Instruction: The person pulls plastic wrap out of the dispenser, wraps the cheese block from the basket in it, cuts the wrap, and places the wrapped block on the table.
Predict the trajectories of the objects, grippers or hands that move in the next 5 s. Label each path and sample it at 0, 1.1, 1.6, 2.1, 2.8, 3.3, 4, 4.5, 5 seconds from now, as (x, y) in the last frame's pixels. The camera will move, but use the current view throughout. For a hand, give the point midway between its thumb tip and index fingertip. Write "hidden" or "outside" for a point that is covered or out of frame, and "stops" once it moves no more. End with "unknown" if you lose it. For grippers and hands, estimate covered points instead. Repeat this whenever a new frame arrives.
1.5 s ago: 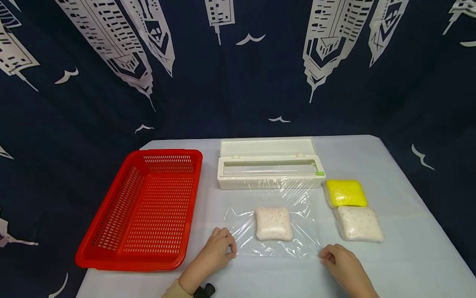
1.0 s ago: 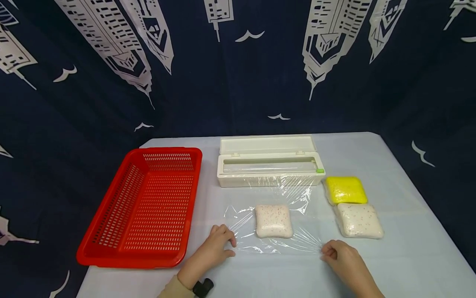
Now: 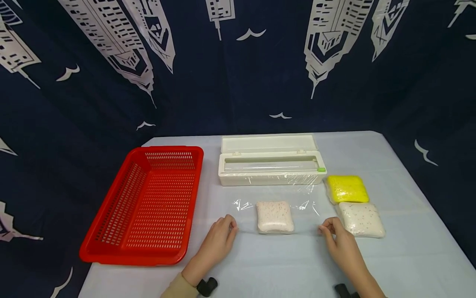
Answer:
left hand: (242, 228) (238, 223) (230, 220) (226, 178) (226, 175) (234, 175) (232, 174) (229, 176) (230, 177)
right hand: (326, 228) (320, 226) (325, 219) (331, 176) (325, 173) stops

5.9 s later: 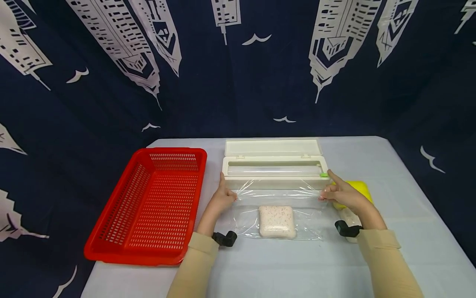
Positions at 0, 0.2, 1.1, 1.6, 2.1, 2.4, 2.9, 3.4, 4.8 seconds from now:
green sliding cutter tab: (324, 175) (324, 175) (324, 175) (324, 175) (324, 175) (324, 175) (324, 175) (325, 176) (257, 175)
left hand: (233, 184) (233, 183) (228, 181) (228, 180) (286, 173) (308, 178) (321, 177) (327, 176) (263, 176)
right hand: (330, 182) (329, 181) (331, 177) (331, 175) (324, 174) (320, 175) stops

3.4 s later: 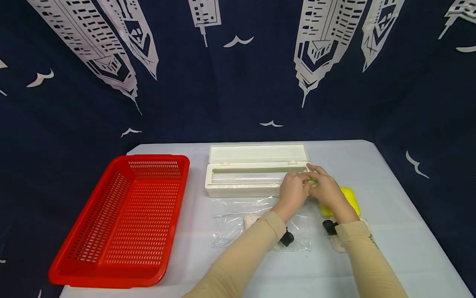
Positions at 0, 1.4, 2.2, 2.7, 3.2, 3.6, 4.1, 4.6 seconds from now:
clear plastic wrap sheet: (257, 213) (257, 213) (257, 213) (257, 213) (257, 213) (260, 227) (257, 228) (257, 234)
green sliding cutter tab: (312, 182) (242, 182) (229, 183) (210, 184) stops
left hand: (314, 182) (248, 183) (232, 183) (213, 183) (213, 192) (222, 193) (223, 189) (220, 185)
right hand: (308, 181) (307, 182) (306, 182) (306, 181) (306, 182) (308, 187) (311, 192) (318, 187)

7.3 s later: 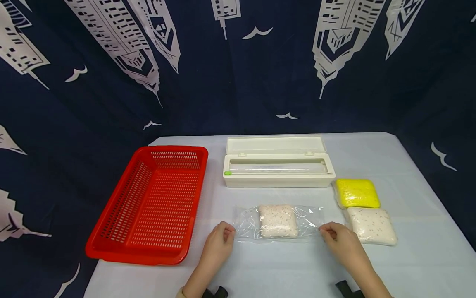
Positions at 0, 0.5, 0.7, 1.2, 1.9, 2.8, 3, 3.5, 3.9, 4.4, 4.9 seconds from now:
white speckled cheese block: (278, 221) (278, 221) (278, 221) (278, 221) (279, 203) (278, 227) stops
clear plastic wrap sheet: (278, 223) (279, 223) (278, 222) (278, 222) (279, 203) (278, 226) stops
left hand: (242, 233) (264, 218) (265, 216) (267, 214) (264, 203) (251, 224) (244, 214) (262, 207) (254, 210) (253, 209) (250, 207)
right hand: (324, 231) (306, 217) (304, 216) (302, 214) (310, 202) (312, 234) (324, 226) (294, 209) (282, 210) (277, 210) (279, 207)

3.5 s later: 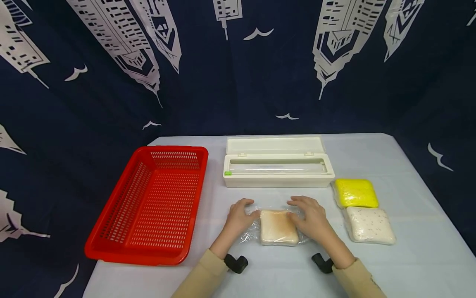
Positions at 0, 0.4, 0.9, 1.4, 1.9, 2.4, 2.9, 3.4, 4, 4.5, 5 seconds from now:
left hand: (262, 207) (254, 210) (253, 209) (250, 207) (254, 217) (255, 216) (257, 218) (253, 219) (255, 220) (261, 219) (261, 219)
right hand: (294, 209) (282, 210) (277, 210) (279, 207) (306, 216) (308, 221) (309, 215) (314, 216) (315, 220) (304, 219) (279, 237)

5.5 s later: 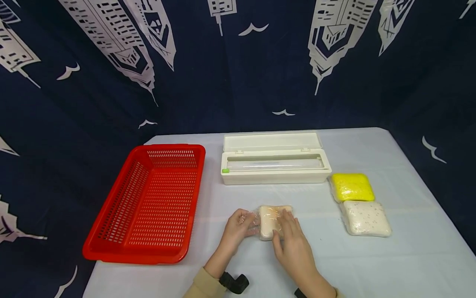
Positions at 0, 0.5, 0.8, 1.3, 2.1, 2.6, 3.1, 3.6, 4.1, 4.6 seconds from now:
white speckled cheese block: (276, 223) (275, 222) (276, 222) (275, 222) (274, 222) (275, 221) (275, 222) (276, 222) (275, 208) (274, 216)
clear plastic wrap sheet: (274, 223) (273, 222) (274, 222) (275, 222) (274, 222) (275, 221) (275, 222) (276, 222) (275, 208) (274, 216)
left hand: (259, 215) (256, 215) (256, 214) (274, 216) (284, 229) (277, 223) (266, 209) (265, 206) (264, 201) (266, 224)
right hand: (281, 227) (292, 216) (299, 220) (295, 222) (294, 222) (295, 221) (291, 211) (291, 211) (296, 202) (296, 221)

